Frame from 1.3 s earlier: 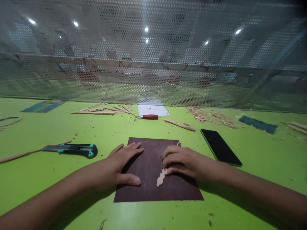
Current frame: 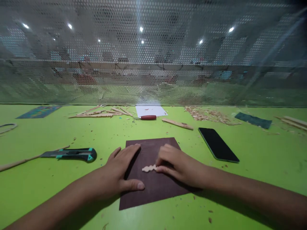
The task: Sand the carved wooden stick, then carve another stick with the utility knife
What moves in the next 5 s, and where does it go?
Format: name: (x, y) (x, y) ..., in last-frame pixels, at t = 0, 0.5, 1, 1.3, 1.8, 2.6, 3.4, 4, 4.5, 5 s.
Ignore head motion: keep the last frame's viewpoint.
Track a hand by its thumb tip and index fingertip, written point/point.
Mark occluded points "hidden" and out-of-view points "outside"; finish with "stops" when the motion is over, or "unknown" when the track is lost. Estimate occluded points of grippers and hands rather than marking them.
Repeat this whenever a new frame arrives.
brown sandpaper sheet: (153, 172) (152, 166) (151, 162) (142, 156) (148, 158) (149, 160) (149, 159) (148, 158) stops
carved wooden stick: (156, 168) (165, 162) (173, 157) (170, 155) (162, 170) (167, 165) (162, 177) (167, 166) (157, 187) (156, 181)
left hand: (147, 187)/(143, 147) (146, 183)/(141, 147) (144, 178)/(136, 147) (134, 159)/(128, 142) (144, 167)/(148, 152) (146, 168)/(149, 153) unknown
right hand: (158, 160)/(161, 160) (163, 163)/(166, 165) (171, 157)/(171, 158) (170, 155)/(171, 157) (162, 170)/(160, 170) (162, 174)/(161, 181) (166, 175)/(165, 181) (167, 168)/(167, 176) (162, 172)/(163, 180) (158, 179)/(159, 186)

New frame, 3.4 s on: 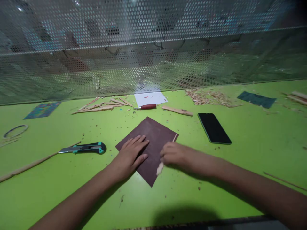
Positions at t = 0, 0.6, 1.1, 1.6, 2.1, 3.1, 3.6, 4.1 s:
brown sandpaper sheet: (152, 147) (151, 146) (150, 146) (151, 144) (152, 146) (149, 154) (148, 153) (149, 148)
carved wooden stick: (164, 160) (168, 152) (160, 169) (159, 164) (171, 142) (164, 165) (164, 156) (175, 133)
right hand: (167, 159)/(167, 164) (168, 154)/(168, 159) (164, 158)/(165, 163) (160, 163)/(162, 168) (166, 149)/(165, 154) (167, 155)/(169, 158) (164, 156)/(166, 160) (176, 131)/(174, 134)

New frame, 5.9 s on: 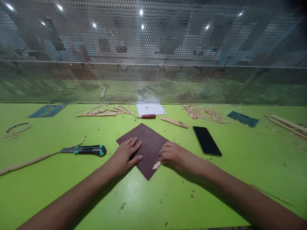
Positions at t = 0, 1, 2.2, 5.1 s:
carved wooden stick: (160, 162) (158, 162) (162, 156) (162, 164)
right hand: (156, 167)/(158, 170) (154, 165)/(153, 164) (160, 161)/(160, 163) unknown

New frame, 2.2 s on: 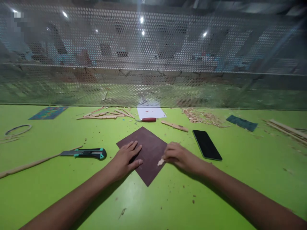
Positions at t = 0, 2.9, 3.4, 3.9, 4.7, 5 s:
carved wooden stick: (163, 160) (163, 168) (163, 168) (163, 168) (159, 164) (160, 166)

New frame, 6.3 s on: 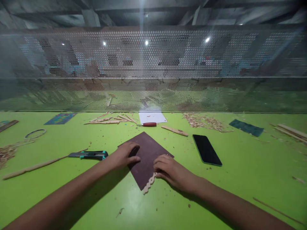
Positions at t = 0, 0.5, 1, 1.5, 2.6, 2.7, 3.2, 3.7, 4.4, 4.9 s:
brown sandpaper sheet: (145, 158) (143, 155) (135, 142) (137, 136) (146, 143) (146, 140) (144, 136) (141, 147) (141, 147) (138, 139)
left hand: (139, 159)/(140, 147) (139, 138)/(137, 136) (125, 137)/(119, 140) (124, 153)/(125, 143) (124, 160)/(131, 139) (124, 160)/(131, 139) (124, 161)/(129, 137) (124, 162)/(132, 142) (125, 161)/(134, 142) (125, 153)/(129, 147)

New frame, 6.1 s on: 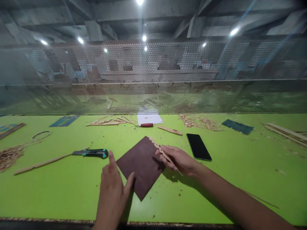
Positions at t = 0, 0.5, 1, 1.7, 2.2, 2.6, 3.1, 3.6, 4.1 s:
brown sandpaper sheet: (142, 165) (147, 167) (147, 170) (149, 169) stops
carved wooden stick: (162, 152) (154, 158) (152, 162) (155, 162) (155, 162) (155, 162) (155, 162) (155, 160) (157, 157)
left hand: (131, 170)/(116, 153) (140, 181)/(141, 167) (141, 183)/(140, 163) (141, 183)/(146, 167) (141, 183)/(146, 168) (141, 183)/(146, 168) (141, 183)/(146, 168) (143, 184)/(142, 164) (142, 185)/(141, 164)
right hand: (160, 146)/(156, 155) (155, 159)/(153, 159) (152, 163)/(151, 163) (201, 155)/(216, 155) (201, 155)/(215, 155) (200, 149)/(216, 153) (165, 149)/(165, 148) (156, 160)/(154, 161) (157, 159)/(157, 161)

